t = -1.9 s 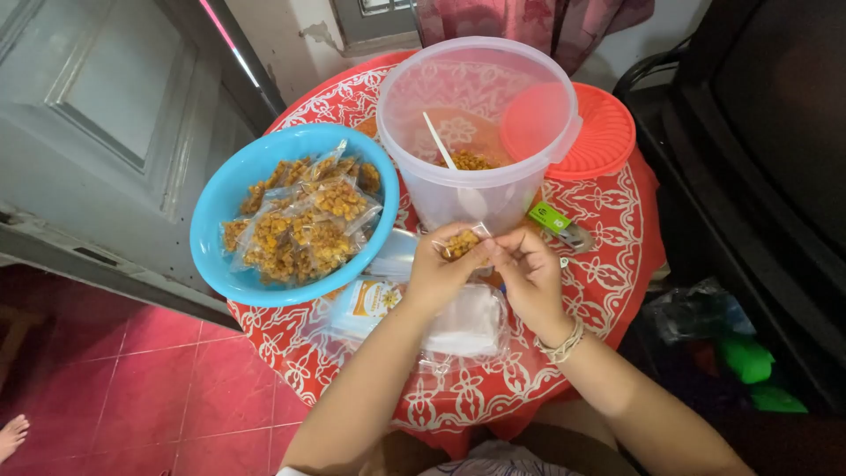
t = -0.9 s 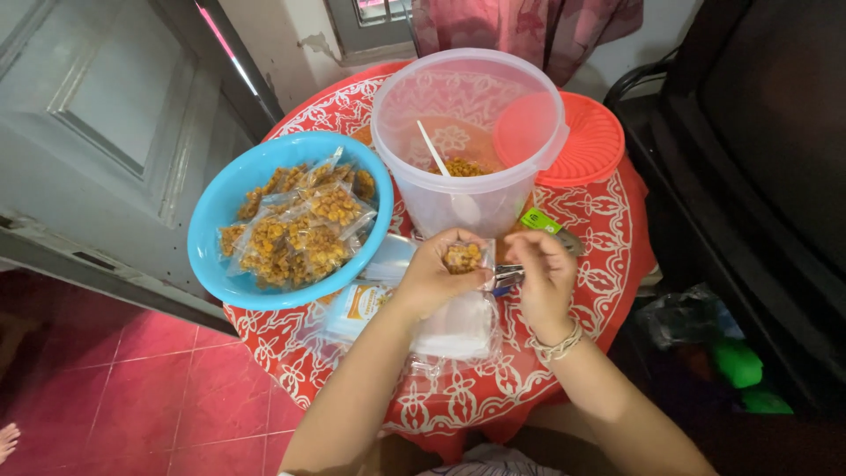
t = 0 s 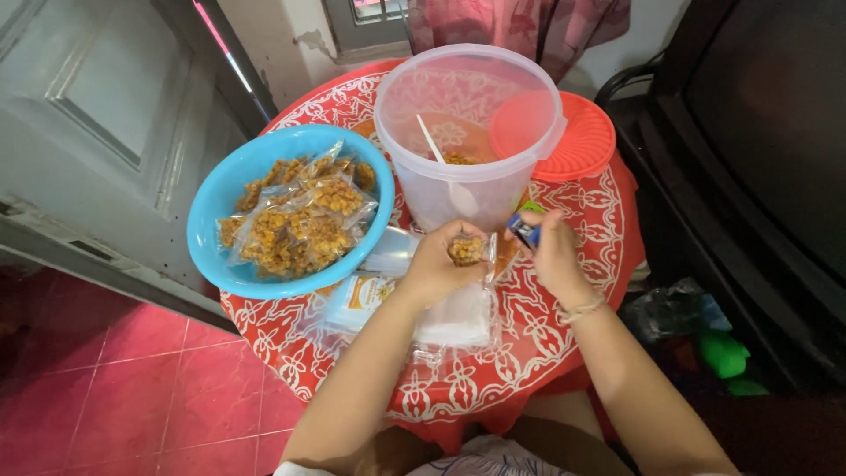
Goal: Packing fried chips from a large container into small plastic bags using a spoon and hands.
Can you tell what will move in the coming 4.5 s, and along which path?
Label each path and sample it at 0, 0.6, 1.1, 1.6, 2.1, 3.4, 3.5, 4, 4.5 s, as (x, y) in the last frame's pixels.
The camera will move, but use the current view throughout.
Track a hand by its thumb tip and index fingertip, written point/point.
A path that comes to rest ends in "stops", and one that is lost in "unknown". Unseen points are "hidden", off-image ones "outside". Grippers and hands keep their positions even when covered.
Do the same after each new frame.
small clear plastic snack bag: (469, 249) (478, 258) (483, 261) (472, 246) (489, 246) (475, 223) (477, 221) (465, 240) (300, 205)
blue and silver stapler: (524, 231) (501, 248) (505, 249) (499, 259) (506, 252) (497, 277) stops
left hand: (489, 268)/(483, 236) (490, 268)/(487, 238) (496, 270)/(494, 244) (486, 256)/(480, 237) (489, 248)/(479, 239) (484, 239)/(470, 231) (485, 241)/(469, 232) (463, 250)/(451, 241) (293, 231)/(288, 214)
right hand: (563, 208)/(504, 238) (518, 223)/(503, 246) (520, 216)/(509, 248) (510, 228)/(502, 256) (524, 223)/(514, 252) (500, 234)/(505, 252) (498, 235)/(504, 252) (490, 242)/(496, 258) (496, 238)/(503, 257)

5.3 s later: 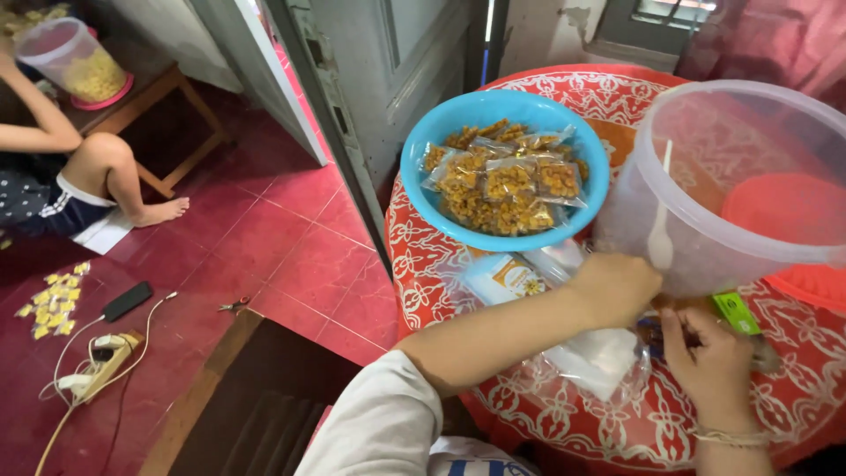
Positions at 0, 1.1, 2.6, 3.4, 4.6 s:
small clear plastic snack bag: hidden (633, 303) (665, 312) (684, 306) (673, 318)
blue and silver stapler: (652, 331) (689, 341) stops
left hand: (636, 299)/(634, 300) (657, 299)/(627, 300) (666, 300)/(685, 282) (668, 325)/(687, 289) (684, 320)/(681, 310)
right hand: (670, 310)/(677, 340) (638, 357)/(638, 346) (687, 328)/(702, 315) (694, 339)/(692, 333) (667, 337)/(668, 332)

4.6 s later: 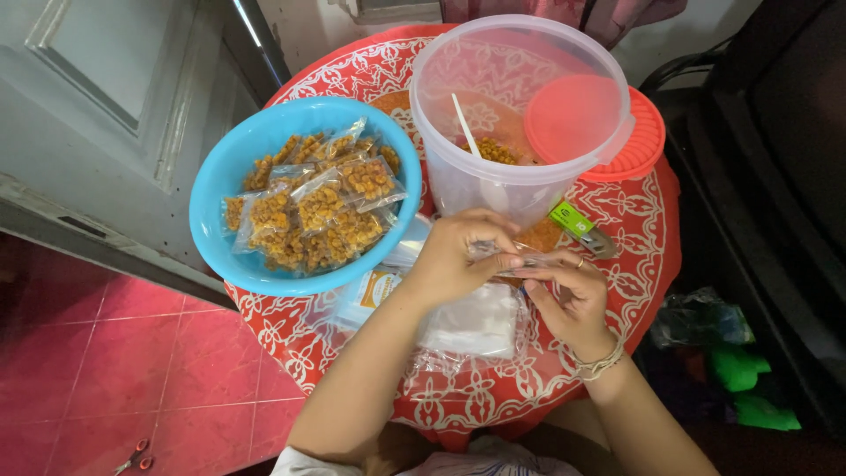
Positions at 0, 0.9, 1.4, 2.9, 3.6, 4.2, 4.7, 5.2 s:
small clear plastic snack bag: (518, 262) (506, 258) (501, 251) (508, 250) (506, 254) (505, 246) (511, 248) (521, 244)
white plastic spoon: (476, 152) (482, 163) (499, 182) (563, 95) (603, 90) (616, 141) (595, 226) (555, 217)
left hand: (525, 262)/(518, 254) (528, 261)/(522, 258) (521, 256)/(515, 255) (527, 254)/(522, 250) (522, 258)/(519, 253) (514, 243)/(511, 241) (511, 243)/(510, 237) (522, 274)/(519, 198)
right hand: (523, 279)/(522, 275) (476, 141)/(464, 140) (466, 153)/(479, 151) (606, 92)/(600, 84) (657, 90)/(648, 84) (692, 138)/(680, 122) (657, 212)/(638, 205) (615, 199)/(622, 213)

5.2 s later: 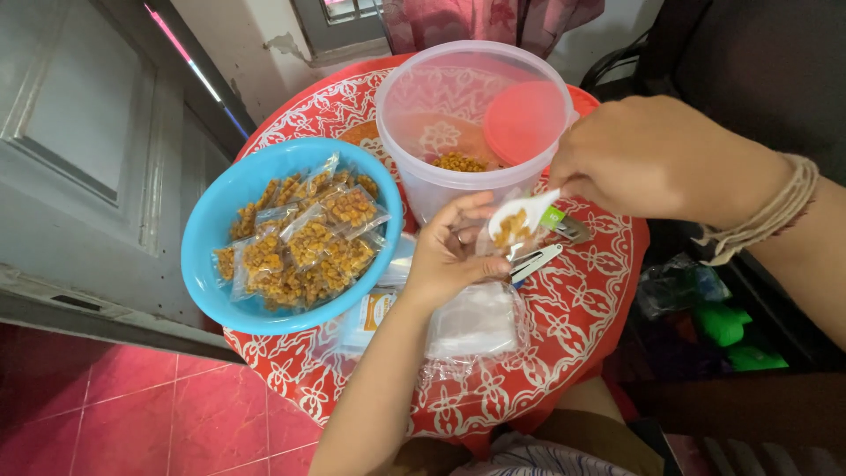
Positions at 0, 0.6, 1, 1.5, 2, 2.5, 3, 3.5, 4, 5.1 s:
small clear plastic snack bag: (502, 242) (501, 249) (494, 250) (470, 244) (463, 240) (460, 240) (466, 241) (469, 243) (484, 246) (489, 242)
white plastic spoon: (527, 212) (526, 219) (522, 223) (493, 147) (504, 172) (494, 168) (514, 110) (533, 109) (539, 184) (511, 207)
left hand: (508, 269)/(492, 200) (512, 273)/(505, 223) (510, 264)/(512, 233) (486, 245)/(482, 215) (482, 242)/(477, 215) (479, 242)/(475, 213) (484, 246)/(481, 212) (486, 248)/(483, 211) (493, 267)/(495, 224) (501, 264)/(499, 221)
right hand: (577, 185)/(585, 197) (572, 203)/(601, 203) (580, 201)/(604, 203) (528, 108)/(517, 124) (519, 156)/(508, 159) (519, 140)/(502, 155) (562, 90)/(553, 90) (596, 86)/(577, 87) (598, 151)/(576, 148) (560, 174)/(544, 181)

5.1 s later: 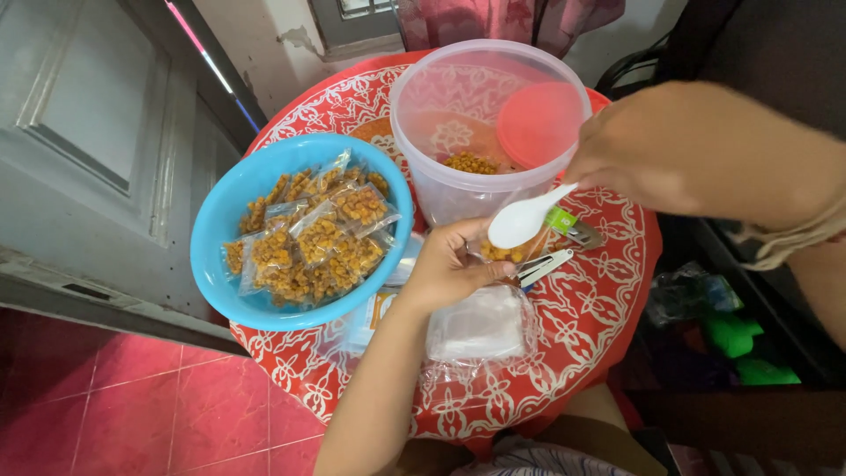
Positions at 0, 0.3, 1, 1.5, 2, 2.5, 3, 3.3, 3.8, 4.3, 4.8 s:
small clear plastic snack bag: (505, 247) (507, 243) (469, 220) (480, 237) (468, 263) (492, 271) (489, 272) (498, 276) (490, 267) (461, 245) (460, 233)
white plastic spoon: (531, 213) (540, 197) (477, 154) (508, 194) (497, 215) (505, 203) (475, 209) (471, 140) (493, 159) (515, 178) (507, 181)
large translucent plastic container: (488, 139) (488, 139) (488, 139) (510, 142) (527, 152) (513, 157) (524, 162) (535, 166) (519, 161) (500, 135) (488, 141)
left hand: (517, 269)/(516, 226) (513, 261)/(515, 227) (479, 226)/(475, 205) (495, 244)/(470, 191) (495, 259)/(478, 241) (506, 270)/(494, 254) (503, 267)/(497, 254) (505, 279)/(498, 266) (503, 268)/(491, 253) (476, 243)/(461, 230) (476, 234)/(453, 207)
right hand: (585, 181)/(566, 187) (609, 162)/(554, 167) (521, 143)/(533, 155) (522, 198)/(520, 195) (525, 220)/(517, 211) (545, 188)/(553, 198) (496, 186)/(511, 198) (507, 135)/(516, 124) (527, 155)/(541, 167) (539, 170)/(530, 174) (530, 164)/(508, 171)

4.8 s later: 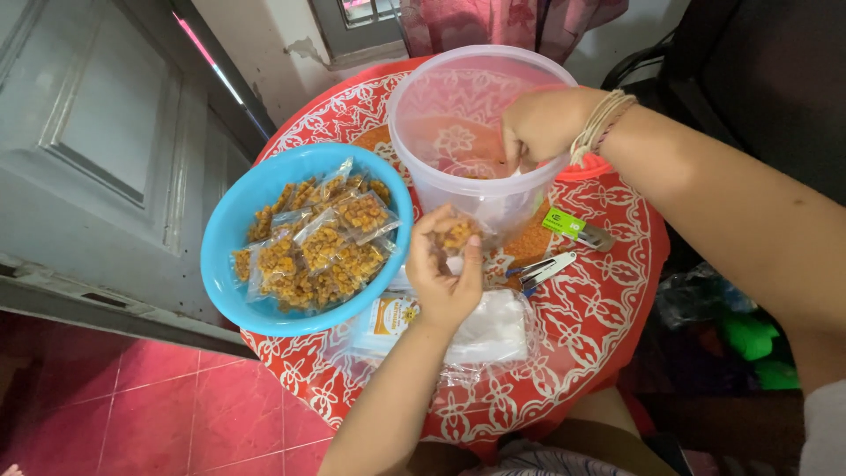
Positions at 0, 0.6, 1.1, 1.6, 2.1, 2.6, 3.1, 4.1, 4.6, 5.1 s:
small clear plastic snack bag: (459, 235) (477, 236) (508, 235) (509, 242) (516, 244) (517, 241) (513, 246) (504, 237) (500, 235) (507, 256)
white plastic spoon: (509, 182) (500, 122) (535, 98) (581, 168) (569, 199) (550, 197) (555, 212) (574, 91) (479, 181) (479, 181)
left hand: (474, 236)/(451, 210) (492, 234)/(467, 223) (513, 248)/(509, 215) (517, 256)/(512, 231) (524, 264)/(521, 229) (525, 268)/(518, 230) (528, 269)/(520, 228) (505, 239)/(510, 222) (499, 229)/(502, 216) (520, 238)/(511, 233)
right hand: (531, 164)/(510, 172) (555, 104)/(543, 103) (598, 87)/(581, 80) (652, 133)/(627, 130) (630, 163)/(621, 169) (609, 156)/(629, 159) (610, 174)/(572, 191) (644, 69)/(621, 71) (559, 173)/(569, 177) (513, 231)/(519, 247)

